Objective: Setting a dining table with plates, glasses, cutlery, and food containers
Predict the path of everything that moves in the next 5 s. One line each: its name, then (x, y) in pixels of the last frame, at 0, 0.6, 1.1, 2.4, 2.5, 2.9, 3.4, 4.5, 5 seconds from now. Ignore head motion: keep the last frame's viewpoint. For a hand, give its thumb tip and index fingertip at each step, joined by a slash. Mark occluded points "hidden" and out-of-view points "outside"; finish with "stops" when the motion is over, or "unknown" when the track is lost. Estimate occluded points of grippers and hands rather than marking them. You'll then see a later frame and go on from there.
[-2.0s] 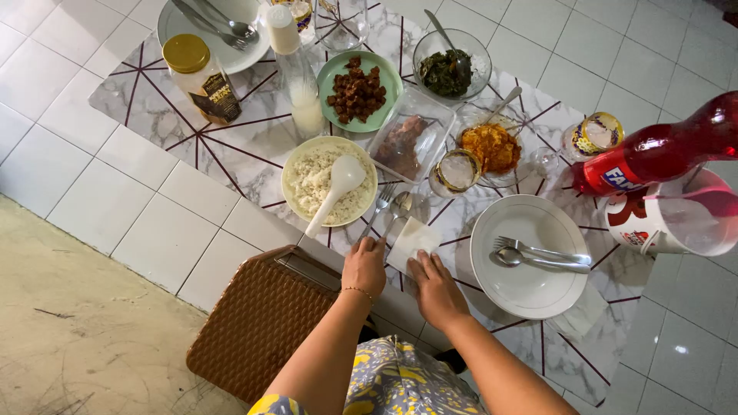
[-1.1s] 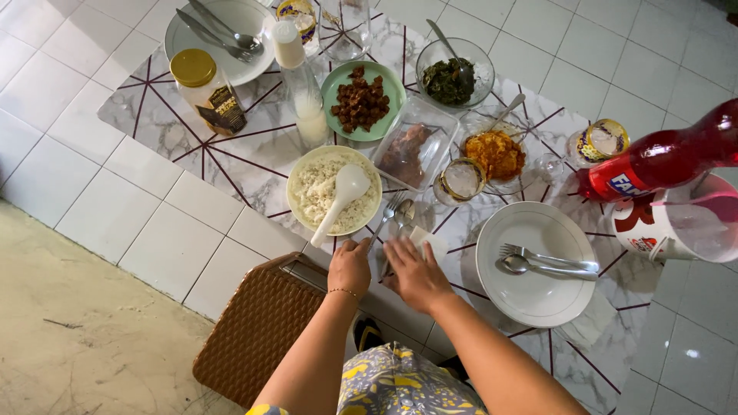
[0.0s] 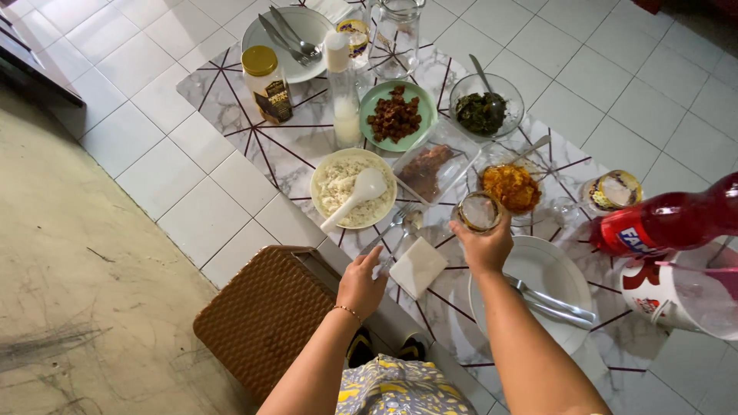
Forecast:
gold-rimmed stemmed glass: (479, 212) (491, 222) (492, 220) (574, 214) (594, 223) (497, 205) (474, 201) stops
clear bottle with white cap: (343, 92) (343, 92) (343, 92) (343, 92) (343, 92) (343, 92) (343, 92) (334, 69) (568, 130)
left hand: (385, 276)/(381, 248) (408, 289)/(400, 260) (413, 289)/(403, 260) (428, 235)/(431, 217) (440, 240)/(444, 223) (412, 219)/(413, 203) (349, 94)/(317, 58) (347, 63)/(309, 35) (570, 139)/(560, 94)
right hand: (450, 225)/(494, 205) (463, 234)/(507, 214) (462, 234)/(507, 211) (532, 213)/(597, 209) (545, 219)/(611, 217) (462, 211)/(512, 195) (445, 209)/(491, 194) (516, 235)/(541, 226) (576, 272)/(581, 272)

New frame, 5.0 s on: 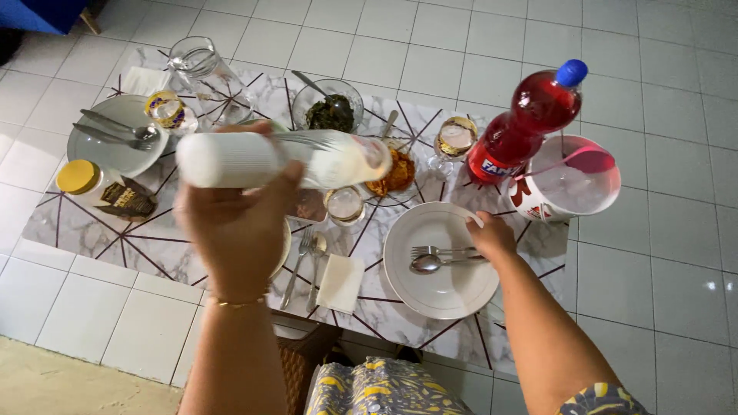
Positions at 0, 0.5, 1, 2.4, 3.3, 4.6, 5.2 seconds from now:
clear bottle with white cap: (288, 160) (435, 177) (462, 179) (507, 178) (495, 180) stops
honey jar with gold lid: (107, 191) (107, 191) (107, 191) (107, 191) (107, 191) (106, 212) (346, 259)
white dinner plate: (442, 261) (444, 274) (418, 286) stops
left hand: (299, 165)/(257, 136) (455, 183)/(424, 158) (490, 183)/(456, 152) (521, 192)/(502, 151) (181, 236)/(163, 227) (97, 220)/(26, 191) (350, 302)/(338, 219)
right hand: (469, 218)/(477, 214) (504, 252)/(492, 244) (474, 271)/(463, 256) (486, 237)/(488, 226) (261, 270)/(258, 260) (253, 279)/(253, 266) (350, 323)/(370, 243)

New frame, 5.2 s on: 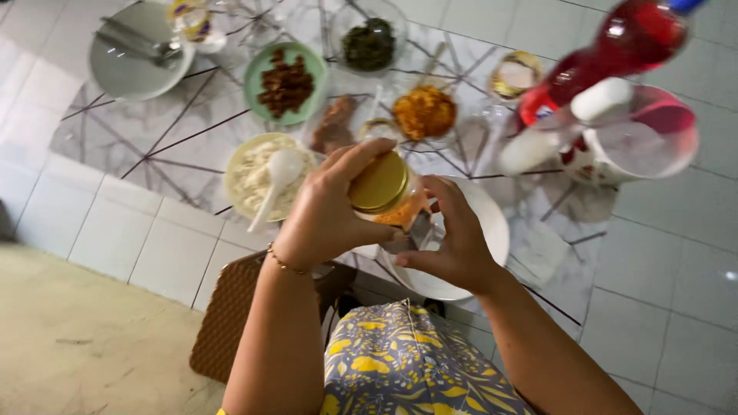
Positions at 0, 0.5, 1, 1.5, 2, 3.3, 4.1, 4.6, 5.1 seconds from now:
honey jar with gold lid: (389, 194) (557, 196) (591, 205) (579, 197) (479, 179) (485, 151) (488, 136) (495, 138) (495, 138)
left hand: (396, 237)/(392, 143) (595, 233)/(599, 139) (635, 232)/(619, 171) (546, 216)/(529, 175) (466, 213)/(449, 180) (390, 232)/(380, 213) (397, 244)/(380, 218) (395, 241)/(381, 217) (355, 222)/(347, 205)
right hand: (391, 260)/(419, 177) (545, 234)/(598, 177) (572, 237)/(628, 187) (564, 222)/(626, 182) (476, 194)/(519, 153) (471, 165)/(527, 129) (479, 145)/(510, 99) (477, 175)/(491, 154) (376, 214)/(382, 203)

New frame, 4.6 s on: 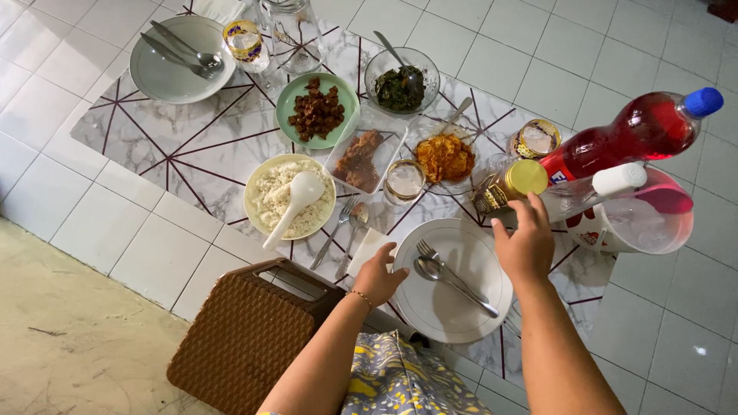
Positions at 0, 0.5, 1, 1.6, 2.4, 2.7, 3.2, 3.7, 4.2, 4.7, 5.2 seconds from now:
gold-rimmed stemmed glass: (404, 182) (404, 182) (404, 182) (407, 185) (388, 179) (303, 144) (215, 102) (215, 89) stops
left hand: (407, 273)/(394, 247) (372, 249)/(365, 231) (353, 233)/(348, 208) (408, 211)/(390, 167) (399, 201)/(373, 158) (321, 166)/(281, 120) (239, 118)/(201, 94) (238, 102)/(202, 83) (241, 105)/(206, 82) (279, 128)/(226, 135) (464, 152)/(452, 112)
right hand: (495, 222)/(511, 204) (393, 244)/(400, 234) (407, 228)/(419, 229) (408, 212)/(437, 186) (394, 209)/(415, 173) (312, 173)/(331, 131) (264, 159)/(276, 128) (293, 168)/(304, 141) (311, 176)/(323, 149) (358, 162)/(375, 138) (487, 191)/(503, 177)

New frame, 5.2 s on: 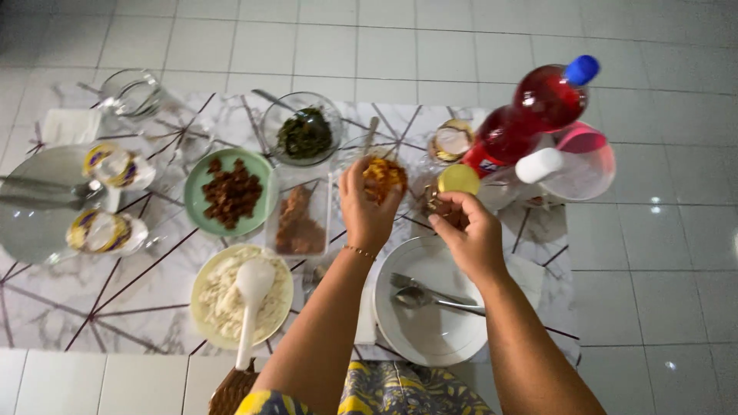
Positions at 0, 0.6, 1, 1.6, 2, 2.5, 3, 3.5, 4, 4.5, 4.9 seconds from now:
gold-rimmed stemmed glass: (451, 142) (442, 146) (440, 146) (421, 119) (253, 208) (84, 321) (96, 292) (88, 283) stops
left hand: (395, 188)/(366, 157) (432, 173)/(433, 121) (440, 171)/(436, 129) (434, 143)/(409, 94) (291, 224)/(232, 179) (131, 315)/(66, 317) (137, 284)/(81, 289) (126, 279)/(74, 280) (176, 314)/(112, 343) (316, 298)/(285, 283) (388, 314)/(370, 294)
right hand: (433, 217)/(442, 198) (445, 241)/(450, 226) (440, 238)/(439, 224) (410, 240)/(412, 224) (310, 244)/(317, 209) (241, 297)/(239, 264) (253, 282)/(254, 252) (259, 282)/(260, 252) (350, 254)/(354, 240) (443, 250)/(452, 246) (474, 274)/(488, 267)

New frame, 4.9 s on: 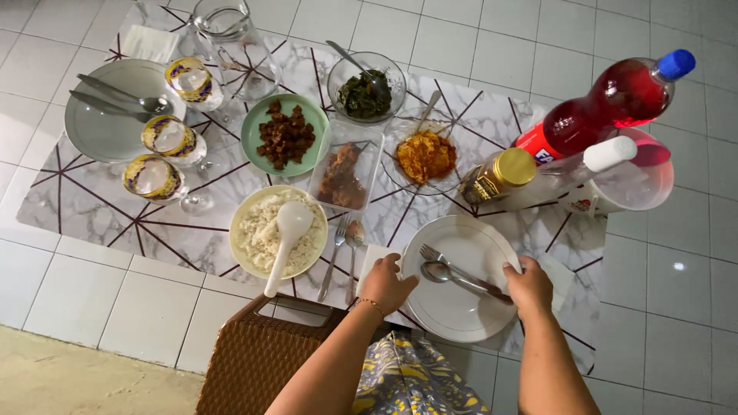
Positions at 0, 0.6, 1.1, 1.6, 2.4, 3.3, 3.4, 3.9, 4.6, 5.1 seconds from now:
glass dish of orange food: (426, 157) (426, 157) (427, 156) (431, 160) (429, 159) (444, 136) (443, 135) (414, 153) (393, 166) (374, 173)
clear plastic container of meat: (346, 167) (346, 167) (346, 167) (348, 171) (349, 170) (358, 171) (361, 171) (355, 181) (349, 178) (339, 175)
left hand: (414, 281)/(398, 260) (387, 229)/(364, 203) (378, 232)/(363, 215) (360, 213)/(340, 193) (329, 201)/(325, 204) (343, 202)/(338, 212) (348, 203)/(343, 212) (372, 207)/(361, 218) (384, 219)/(375, 216) (309, 168)/(307, 174)
right hand: (504, 264)/(518, 262) (435, 196)/(431, 199) (432, 188)/(430, 183) (435, 195)/(439, 189) (432, 197)/(441, 189) (446, 182)/(458, 173) (445, 182)/(458, 172) (429, 197)/(436, 186) (418, 205)/(423, 193) (408, 202)/(406, 190)

